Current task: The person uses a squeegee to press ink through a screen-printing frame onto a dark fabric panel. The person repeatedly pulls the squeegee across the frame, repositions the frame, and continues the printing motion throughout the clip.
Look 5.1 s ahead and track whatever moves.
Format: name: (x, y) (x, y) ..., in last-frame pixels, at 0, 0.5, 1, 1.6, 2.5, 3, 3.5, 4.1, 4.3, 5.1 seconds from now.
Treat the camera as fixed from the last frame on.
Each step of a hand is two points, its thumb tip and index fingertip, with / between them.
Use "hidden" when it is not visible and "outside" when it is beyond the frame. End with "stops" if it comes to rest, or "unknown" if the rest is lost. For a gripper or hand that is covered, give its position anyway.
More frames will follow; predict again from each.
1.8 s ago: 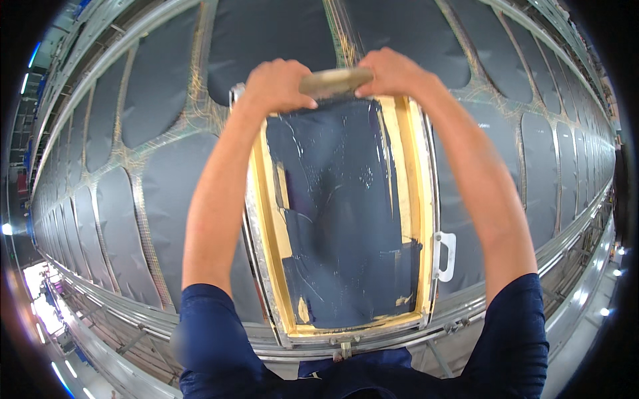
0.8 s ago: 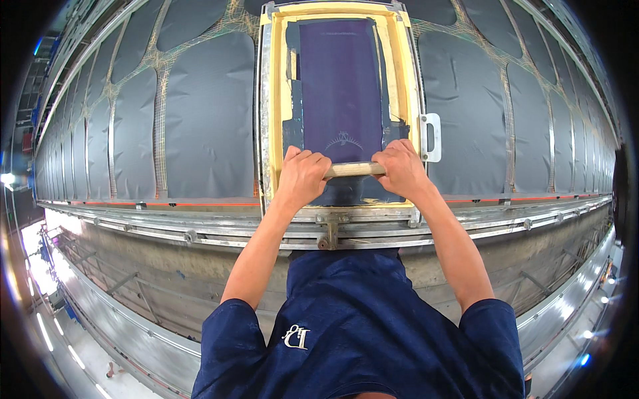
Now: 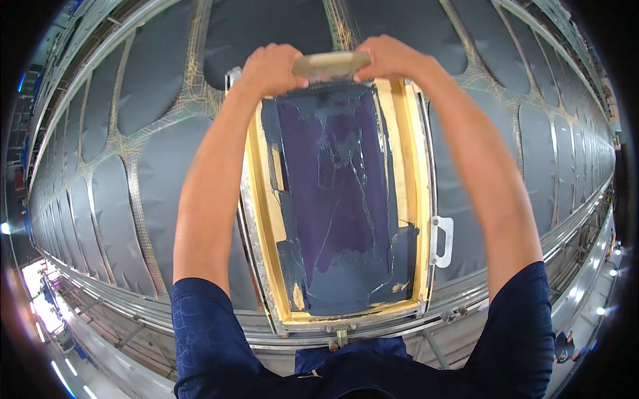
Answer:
wooden-handled squeegee: (332, 67) (337, 141) (361, 290) (332, 298) (222, 310) (180, 155) (175, 112) (150, 90) (143, 91) (142, 95)
yellow-edged screen-printing frame: (336, 190) (336, 190) (336, 190) (312, 188) (213, 205) (217, 208) (216, 213) (190, 211) (187, 213) (184, 210)
left hand: (304, 86)/(297, 66) (312, 161)/(300, 145) (329, 295)/(329, 296) (295, 304)/(300, 297) (199, 312)/(201, 304) (161, 165)/(161, 157) (158, 125)/(153, 116) (137, 110)/(135, 99) (134, 111)/(134, 99) (134, 115)/(130, 104)
right hand: (361, 82)/(360, 69) (368, 155)/(370, 140) (380, 285)/(385, 262) (423, 193)/(425, 190) (278, 222)/(284, 222) (282, 237)/(289, 236) (409, 318)/(422, 314) (414, 313)/(436, 317) stops

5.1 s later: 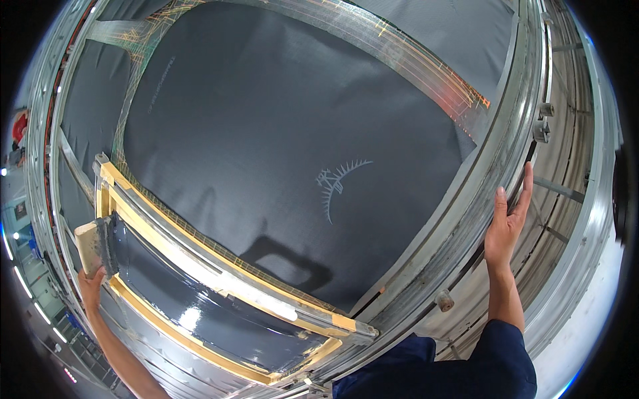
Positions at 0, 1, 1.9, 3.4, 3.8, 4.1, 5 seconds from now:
wooden-handled squeegee: (94, 249) (108, 231) (148, 268) (102, 221) (151, 269) (269, 341) (240, 374)
yellow-edged screen-printing frame: (205, 294) (212, 277) (212, 277) (212, 277) (212, 277) (212, 277) (187, 315)
left hand: (102, 269)/(95, 264) (115, 259)/(107, 254) (160, 292)/(147, 286) (113, 250)/(103, 239) (162, 293)/(150, 287) (264, 350)/(254, 354) (239, 378)/(234, 378)
right hand: (504, 188)/(527, 164) (97, 254)/(70, 234) (164, 259)/(155, 245) (114, 211)/(108, 195) (169, 260)/(159, 244) (289, 338)/(276, 322) (197, 300)/(205, 291)

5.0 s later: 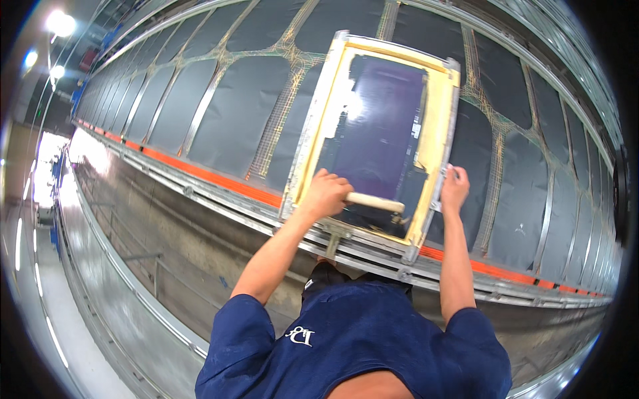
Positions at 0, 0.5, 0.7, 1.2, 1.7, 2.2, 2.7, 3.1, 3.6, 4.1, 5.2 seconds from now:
wooden-handled squeegee: (367, 201) (314, 214) (326, 181) (364, 70) (366, 68) (332, 178) (357, 88) (369, 55) (352, 110) (327, 190) (221, 179)
yellow-edged screen-printing frame: (375, 138) (343, 135) (344, 134) (344, 137) (344, 137) (344, 137) (344, 137) (344, 137) (344, 137) (344, 137) (255, 112)
left hand: (346, 199)/(347, 194) (291, 207)/(299, 202) (299, 175)/(310, 170) (345, 71)/(345, 65) (349, 75)/(351, 65) (314, 178)/(313, 171) (339, 94)/(337, 85) (354, 61)/(355, 52) (335, 115)/(335, 105) (307, 190)/(308, 179) (205, 179)/(209, 171)
right hand: (448, 167)/(449, 171) (415, 153)/(417, 158) (412, 159)/(415, 162) (386, 79)/(394, 61) (378, 81)/(383, 76) (347, 186)/(351, 182) (369, 100)/(373, 92) (379, 66)/(385, 60) (364, 123)/(368, 114) (380, 150)/(393, 144) (305, 118)/(311, 124)

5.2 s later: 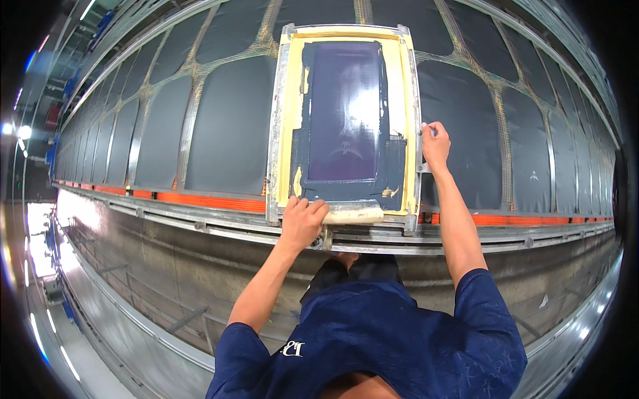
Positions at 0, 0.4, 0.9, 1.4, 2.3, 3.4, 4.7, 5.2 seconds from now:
wooden-handled squeegee: (345, 212) (344, 161) (353, 44) (349, 48) (350, 101) (350, 131) (236, 180) (237, 192)
yellow-edged screen-printing frame: (345, 120) (345, 123) (346, 126) (346, 126) (346, 126) (346, 126) (257, 119) (259, 125)
left hand: (316, 219)/(325, 207) (317, 162)/(326, 154) (335, 55)/(332, 45) (336, 60)/(334, 48) (333, 108)/(329, 100) (332, 140)/(332, 129) (222, 188)/(221, 180) (216, 198)/(222, 186)
right hand: (424, 123)/(427, 128) (419, 133)/(424, 138) (371, 49)/(373, 35) (364, 60)/(368, 54) (366, 109)/(371, 102) (366, 141)/(368, 132) (313, 118)/(318, 122) (316, 124)/(321, 125)

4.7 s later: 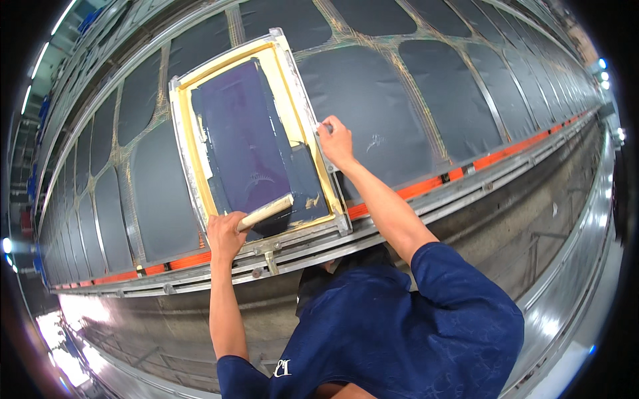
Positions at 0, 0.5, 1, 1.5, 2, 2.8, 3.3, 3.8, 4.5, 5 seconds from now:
wooden-handled squeegee: (262, 213) (267, 225) (239, 95) (234, 73) (258, 169) (232, 77) (235, 76) (264, 186) (271, 216) (182, 249)
yellow-edged screen-printing frame: (255, 145) (256, 150) (260, 156) (260, 156) (260, 156) (260, 156) (260, 156) (260, 156) (265, 153) (181, 180)
left hand: (249, 227)/(246, 219) (244, 241)/(249, 225) (219, 108)/(222, 97) (226, 89)/(222, 81) (246, 185)/(239, 175) (224, 91)/(218, 80) (227, 92)/(223, 81) (251, 199)/(246, 195) (250, 227)/(249, 219) (171, 259)/(170, 252)
right hand: (320, 124)/(324, 127) (321, 130)/(325, 129) (273, 85)/(277, 68) (251, 76)/(252, 67) (274, 173)/(276, 162) (248, 81)/(250, 72) (251, 81)/(253, 71) (281, 190)/(284, 180) (330, 117)/(337, 121) (216, 161)/(224, 162)

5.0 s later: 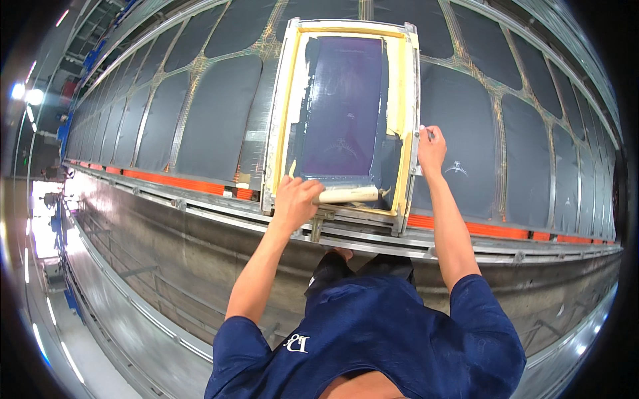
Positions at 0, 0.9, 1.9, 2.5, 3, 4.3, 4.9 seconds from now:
wooden-handled squeegee: (341, 195) (348, 70) (341, 132) (340, 89) (350, 37) (334, 189) (217, 166)
yellow-edged screen-printing frame: (345, 120) (340, 131) (340, 131) (340, 131) (340, 131) (343, 128) (246, 114)
left hand: (313, 200)/(321, 191) (324, 70)/(329, 65) (320, 141)/(318, 130) (323, 95)/(319, 88) (335, 46)/(335, 37) (309, 188)/(312, 183) (206, 173)/(205, 165)
right hand: (422, 128)/(424, 132) (385, 71)/(393, 57) (351, 143)/(359, 135) (354, 97)/(359, 91) (362, 47)/(366, 40) (424, 129)/(425, 138) (293, 112)/(299, 117)

